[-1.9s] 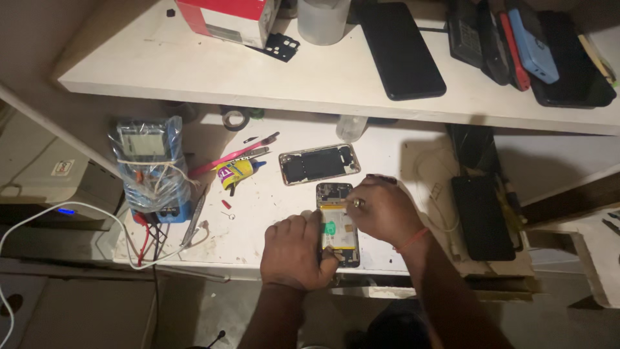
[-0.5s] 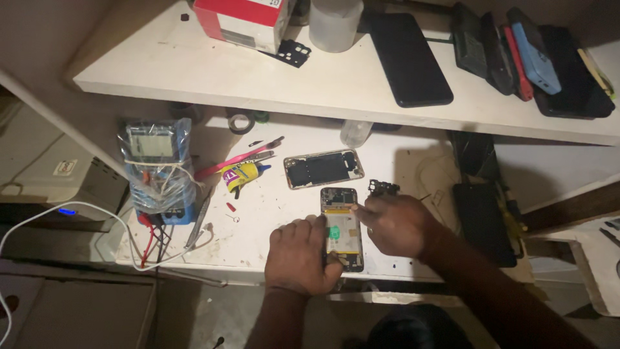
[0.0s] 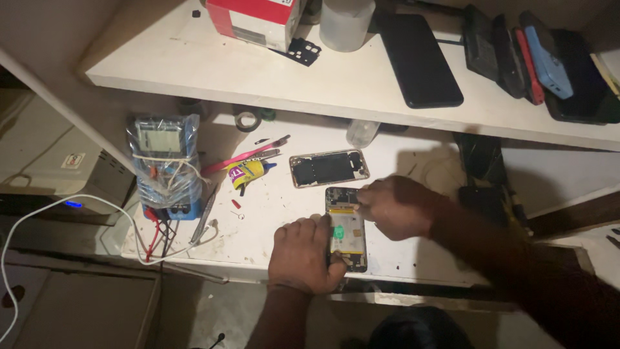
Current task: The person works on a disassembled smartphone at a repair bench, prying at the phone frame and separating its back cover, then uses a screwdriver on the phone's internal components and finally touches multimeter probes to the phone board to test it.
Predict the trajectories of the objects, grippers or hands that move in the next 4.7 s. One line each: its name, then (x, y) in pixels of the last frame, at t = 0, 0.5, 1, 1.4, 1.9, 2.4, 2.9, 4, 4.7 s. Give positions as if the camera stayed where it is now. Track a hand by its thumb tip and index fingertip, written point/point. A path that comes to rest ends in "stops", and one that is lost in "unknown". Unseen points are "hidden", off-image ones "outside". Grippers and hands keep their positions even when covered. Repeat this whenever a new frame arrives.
small yellow-green screwdriver: hidden (366, 214) (369, 215) (376, 208) (367, 219) (366, 218) (360, 220) (375, 212) (382, 211)
right hand: (374, 216)/(369, 211) (375, 216)/(365, 216) (358, 225)/(357, 213) (363, 210)/(355, 201) (359, 221)/(353, 210) (354, 221)/(352, 213) (351, 218)/(347, 209) (361, 212)/(356, 202) (369, 210)/(363, 201)

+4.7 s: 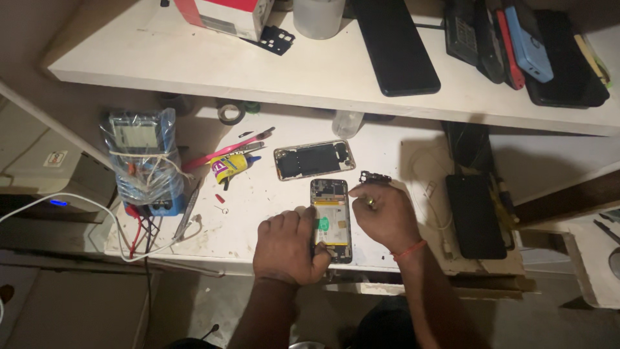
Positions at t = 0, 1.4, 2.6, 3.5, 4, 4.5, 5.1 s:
opened smartphone body: (331, 221) (331, 221) (325, 205) (320, 218) stops
small yellow-green screwdriver: (369, 202) (354, 187) (357, 184) (357, 184) (357, 184) hidden hidden
left hand: (322, 250)/(308, 209) (320, 251)/(305, 209) (308, 244)/(293, 197) (315, 231)/(294, 193) (320, 232)/(297, 188) (322, 232)/(299, 189) (324, 232)/(302, 188)
right hand: (357, 201)/(352, 192) (359, 196)/(350, 177) (313, 227)/(342, 189) (321, 213)/(315, 204) (327, 203)/(323, 199) stops

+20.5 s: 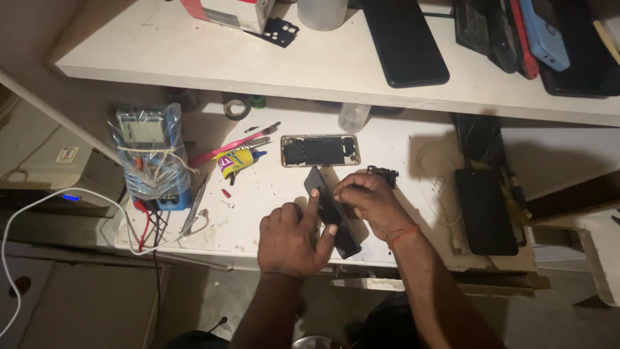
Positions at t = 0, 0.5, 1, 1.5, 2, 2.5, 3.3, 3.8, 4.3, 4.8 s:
left hand: (333, 228)/(314, 192) (332, 229)/(313, 191) (331, 230)/(313, 192) (332, 230)/(314, 192) (332, 229)/(314, 193) (333, 230)/(314, 193) (332, 230)/(314, 192) (332, 231)/(315, 190) (321, 233)/(305, 191) (322, 238)/(304, 186)

